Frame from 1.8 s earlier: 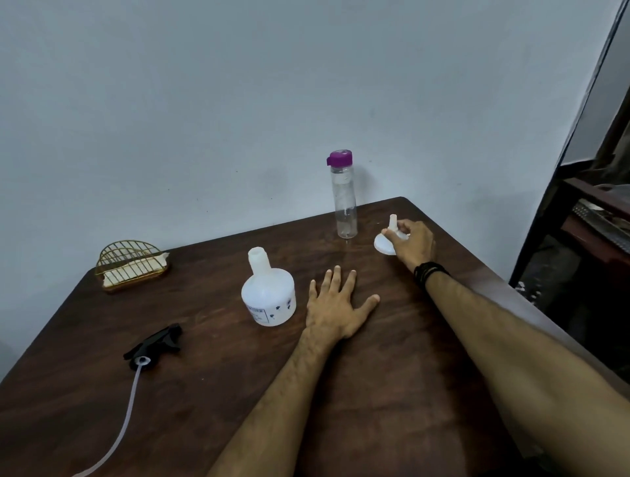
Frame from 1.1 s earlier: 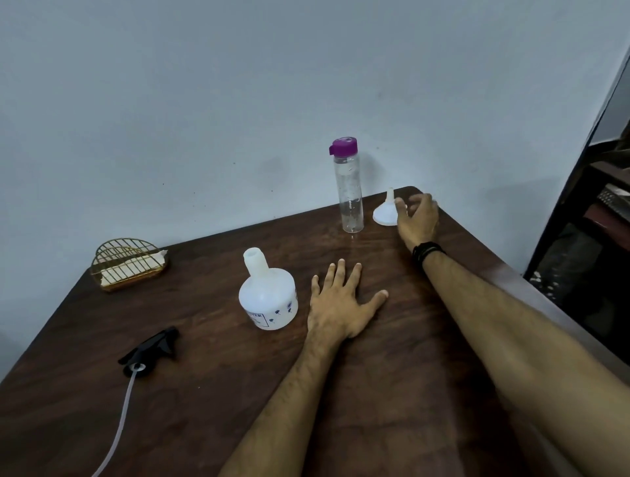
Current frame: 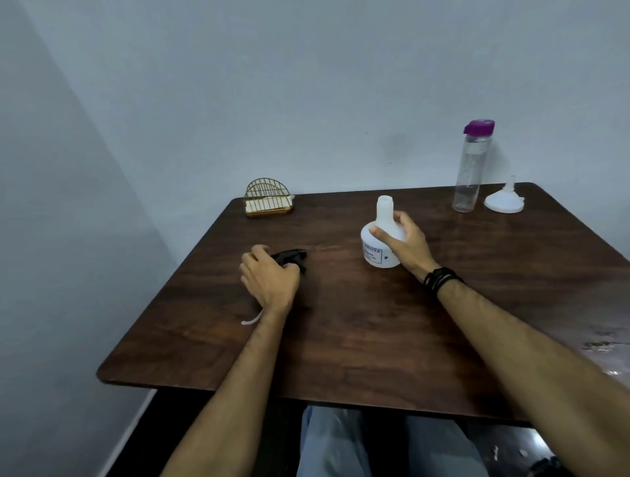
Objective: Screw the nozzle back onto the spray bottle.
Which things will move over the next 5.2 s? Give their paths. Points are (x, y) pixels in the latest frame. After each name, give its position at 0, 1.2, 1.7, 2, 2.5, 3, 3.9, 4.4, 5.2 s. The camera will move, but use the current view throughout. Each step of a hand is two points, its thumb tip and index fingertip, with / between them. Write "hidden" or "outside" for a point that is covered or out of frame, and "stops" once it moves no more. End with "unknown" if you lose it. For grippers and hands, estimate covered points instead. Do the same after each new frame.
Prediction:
black spray nozzle with tube: (287, 260) (338, 87) (351, 104) (383, 167) (391, 185) (388, 191) (378, 194) stops
left hand: (289, 267)/(268, 252) (350, 97)/(358, 95) (360, 118)/(363, 114) (381, 181)/(379, 172) (390, 200)/(384, 194) (397, 201)/(384, 193) (381, 203)/(387, 200) (381, 206)/(387, 201) (384, 212)/(387, 214)
right hand: (371, 228)/(382, 219) (389, 185)/(385, 178) (385, 194)/(383, 188) (371, 216)/(377, 202) (377, 216)/(379, 208) (373, 225)/(381, 219) (371, 225)/(374, 218) (368, 228)/(372, 224) (380, 226)/(373, 220)

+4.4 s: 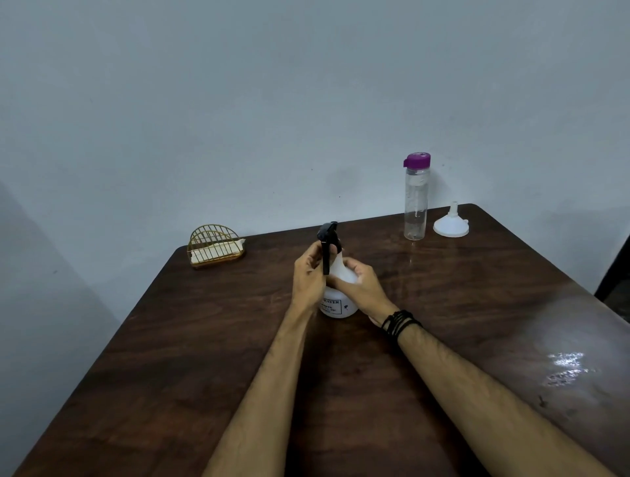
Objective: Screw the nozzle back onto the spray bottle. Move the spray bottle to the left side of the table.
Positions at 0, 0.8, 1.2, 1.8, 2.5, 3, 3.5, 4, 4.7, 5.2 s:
white spray bottle: (339, 292) (340, 295) (332, 306) (336, 323) (367, 337) (426, 362) (447, 351) (463, 355) (327, 334) (167, 353)
black spray nozzle with tube: (329, 236) (324, 239) (307, 249) (310, 253) (321, 264) (350, 276) (375, 286) (384, 286) (268, 271) (109, 307)
left hand: (332, 250)/(338, 244) (336, 256)/(339, 259) (335, 276)/(330, 277) (353, 298)/(343, 290) (395, 338)/(363, 319) (441, 345)/(430, 356) (462, 343)/(454, 350) (494, 357)/(471, 354) (349, 326)/(309, 322) (197, 344)/(140, 345)
right hand: (321, 275)/(326, 267) (334, 271)/(327, 263) (331, 289)/(332, 282) (291, 275)/(282, 255) (304, 285)/(304, 280) unknown

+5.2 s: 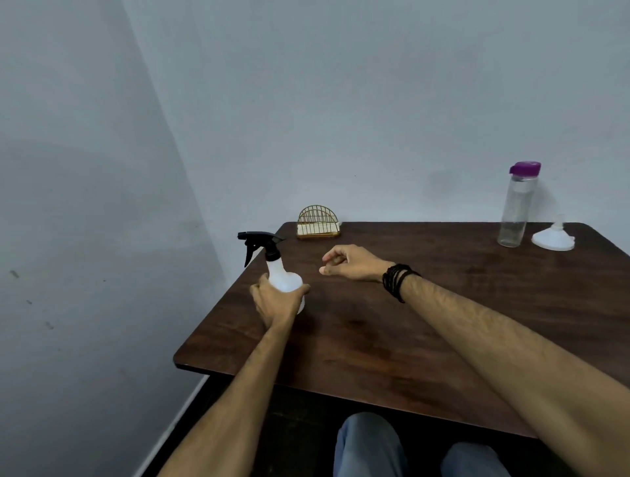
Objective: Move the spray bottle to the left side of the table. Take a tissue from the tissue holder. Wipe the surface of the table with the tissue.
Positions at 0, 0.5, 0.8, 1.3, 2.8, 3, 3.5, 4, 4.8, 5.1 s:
white tissue: hidden hidden hidden hidden (327, 225) (336, 215) (377, 231) (402, 286) (373, 271) (382, 285)
left hand: (310, 284)/(270, 277) (347, 285)/(326, 261) (342, 265)/(325, 253) (343, 263)/(324, 253) (343, 264)/(323, 252) (343, 264)/(323, 252) (344, 264)/(324, 254) stops
right hand: (318, 270)/(323, 262) (332, 270)/(336, 262) (354, 250)/(355, 248) (346, 220)/(339, 220) (341, 218)/(338, 219) (348, 204)/(346, 206) (365, 208)/(365, 208) (393, 260)/(401, 242) (368, 291)/(360, 278) (379, 276)/(373, 267)

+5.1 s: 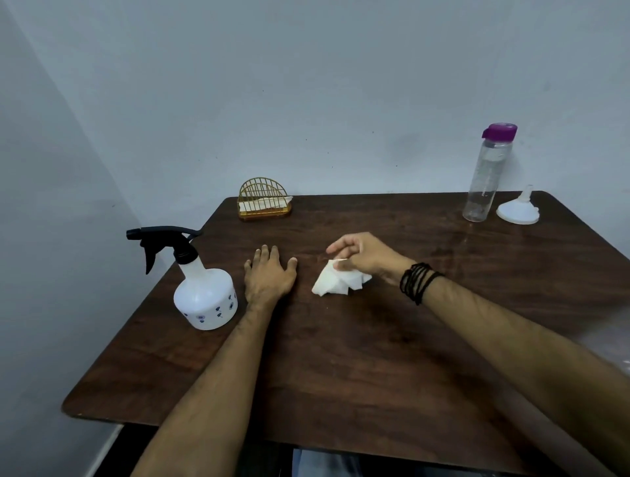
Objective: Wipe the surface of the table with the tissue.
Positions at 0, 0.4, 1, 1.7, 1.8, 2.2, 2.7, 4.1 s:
white tissue: (340, 278) (338, 267) (356, 255) (409, 269) (392, 280) (435, 252) (349, 254) (299, 334)
right hand: (335, 268)/(328, 258) (321, 273)/(324, 270) (343, 265)/(343, 246) (397, 282)/(389, 264) (392, 291)/(374, 280) (444, 248)/(436, 247) (350, 262)/(342, 246) (305, 346)/(291, 336)

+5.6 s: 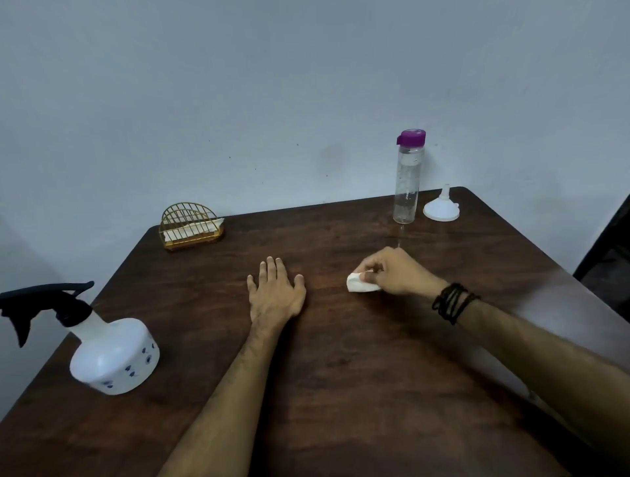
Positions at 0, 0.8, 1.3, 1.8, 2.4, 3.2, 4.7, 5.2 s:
white tissue: (361, 282) (378, 242) (358, 250) (380, 250) (422, 235) (345, 270) (228, 256) (223, 283)
left hand: (298, 273)/(275, 257) (298, 273)/(275, 257) (297, 272)/(275, 257) (299, 273)/(276, 258) (300, 272)/(276, 258) (299, 273)/(277, 257) (203, 290)/(190, 278) (202, 291)/(190, 281)
right hand: (364, 274)/(355, 272) (383, 252)/(376, 249) (336, 271)/(342, 247) (341, 273)/(363, 245) (376, 249)/(407, 232) (310, 299)/(330, 264) (216, 277)/(213, 259) (218, 297)/(212, 275)

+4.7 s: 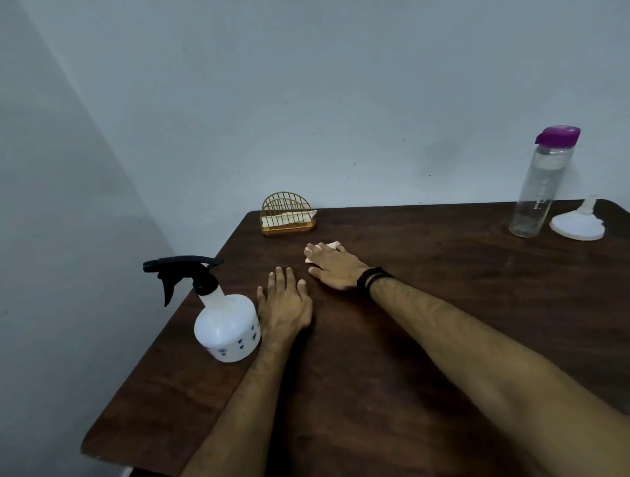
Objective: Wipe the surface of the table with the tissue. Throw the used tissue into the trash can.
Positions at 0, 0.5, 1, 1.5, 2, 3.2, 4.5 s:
white tissue: (323, 250) (320, 276) (353, 301) (346, 323) (353, 329) (459, 323) outside
left hand: (301, 280)/(287, 266) (300, 281)/(287, 269) (302, 284)/(288, 270) (302, 284)/(287, 269) (303, 285)/(286, 270) (351, 306)/(321, 283) outside
right hand: (311, 269)/(308, 250) (315, 289)/(308, 267) (366, 305)/(345, 300) (359, 334)/(340, 322) (360, 345)/(340, 331) (463, 322)/(459, 322) outside

